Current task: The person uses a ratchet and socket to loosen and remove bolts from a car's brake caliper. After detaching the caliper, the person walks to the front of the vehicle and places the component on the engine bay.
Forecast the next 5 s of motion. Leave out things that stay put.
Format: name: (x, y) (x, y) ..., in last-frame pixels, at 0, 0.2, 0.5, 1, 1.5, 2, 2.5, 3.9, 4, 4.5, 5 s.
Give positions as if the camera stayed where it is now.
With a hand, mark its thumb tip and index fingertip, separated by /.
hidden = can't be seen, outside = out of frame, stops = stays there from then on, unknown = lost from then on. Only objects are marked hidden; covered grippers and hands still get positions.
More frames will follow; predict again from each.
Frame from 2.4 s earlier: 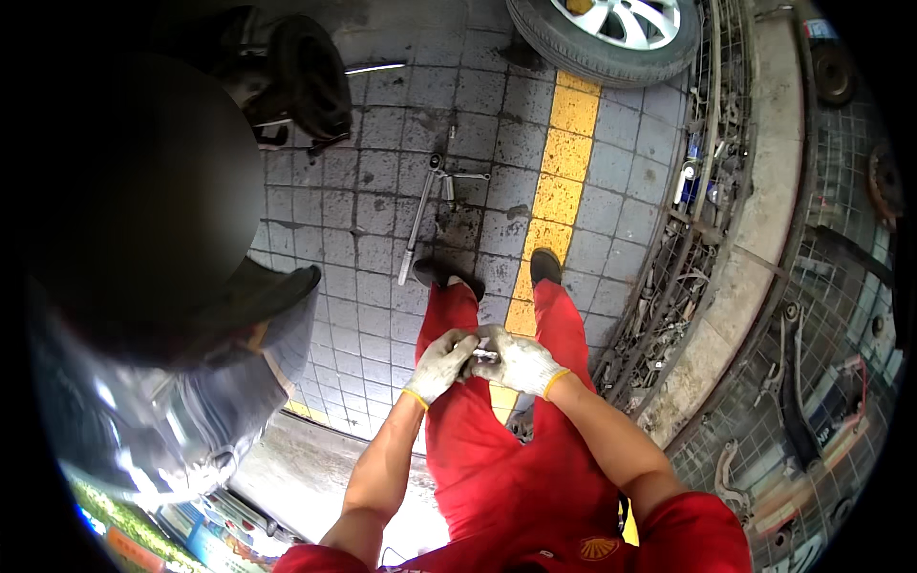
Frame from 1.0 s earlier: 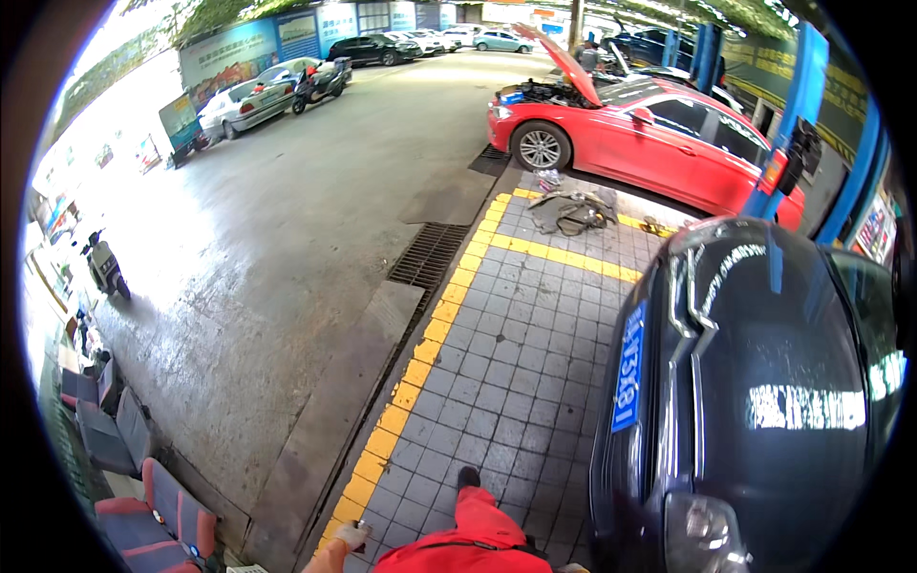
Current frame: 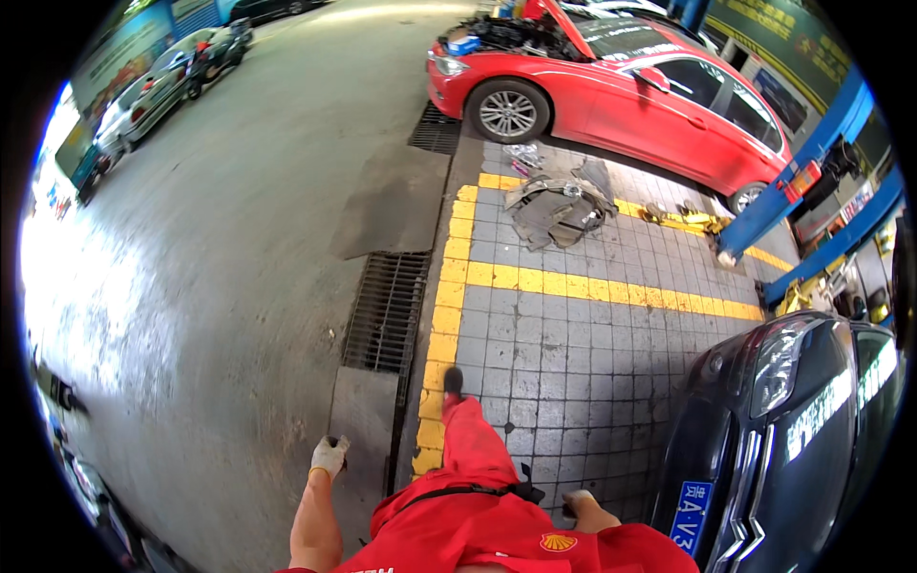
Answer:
left hand: (348, 440)/(342, 447) (346, 397)/(341, 405) (348, 312)/(344, 326) (334, 204)/(333, 212) (346, 128)/(343, 135) (346, 102)/(344, 106) (365, 56)/(364, 58) (453, 13)/(454, 16) (459, 15)/(461, 17) (473, 27)/(476, 29) (472, 25)/(474, 26)
right hand: (562, 496)/(565, 501) (549, 450)/(553, 454) (467, 208)/(470, 215) (475, 232)/(483, 234) (444, 123)/(449, 127) (406, 51)/(409, 56) (422, 50)/(425, 56) (448, 27)/(448, 31) (449, 27)/(449, 31) (432, 28)/(432, 31) (430, 26)/(429, 30)

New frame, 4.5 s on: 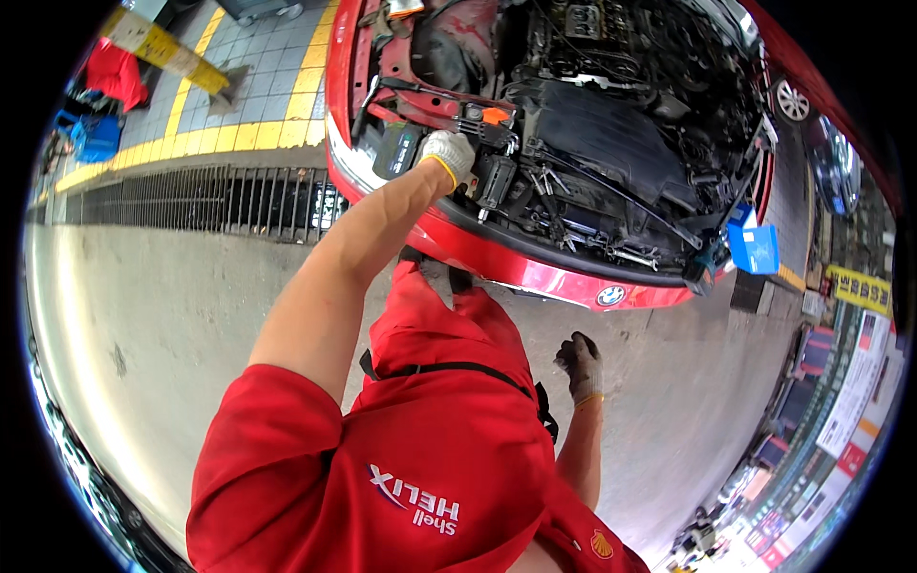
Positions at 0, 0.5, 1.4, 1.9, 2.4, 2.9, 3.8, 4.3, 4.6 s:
dark grey cordless impact wrench: (408, 152) (416, 154) (420, 180) (459, 206) (437, 238) (417, 239) (423, 233) (423, 228) (431, 237)
small chrome socket: hidden hidden (561, 246) (623, 259) (606, 266) (615, 283) (599, 261) hidden hidden
left hand: (461, 163)/(458, 152) (437, 164)/(439, 155) (467, 225)/(467, 182) (499, 282)/(516, 241) (475, 301)/(523, 273) (455, 283)/(486, 240) (478, 296)/(517, 271) (473, 306)/(498, 259) (487, 314)/(507, 270)
right hand: (576, 336)/(574, 333) (555, 349)/(552, 345) (533, 264)/(567, 222) (604, 275)/(621, 238) (597, 287)/(594, 249) (601, 304)/(610, 251) (620, 259)/(602, 235) (598, 250)/(581, 236) (590, 241)/(571, 238)

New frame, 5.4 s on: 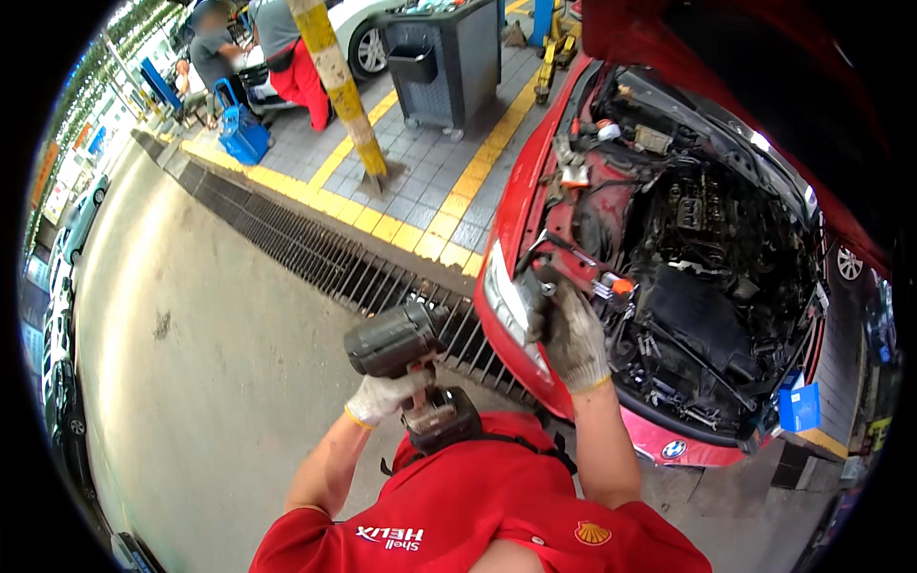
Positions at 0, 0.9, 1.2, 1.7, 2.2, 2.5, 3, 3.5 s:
dark grey cordless impact wrench: (404, 358) (238, 229) (239, 174) (280, 118) (276, 89) (286, 79) (310, 37) (357, 71)
small chrome socket: (547, 288) (263, 218) (263, 169) hidden hidden hidden (292, 50) (330, 44)
left hand: (424, 378)/(428, 346) (250, 222)/(248, 219) (252, 163)/(252, 169) (275, 113)/(277, 115) (262, 90)/(272, 92) (272, 80)/(279, 80) (291, 48)/(297, 52) (331, 39)/(334, 48)
right hand: (563, 288)/(545, 277) (271, 216)/(266, 219) (258, 174)/(257, 162) (278, 144)/(285, 135) (261, 104)/(273, 97) (273, 92)/(278, 91) (298, 47)/(307, 42) (358, 65)/(371, 64)

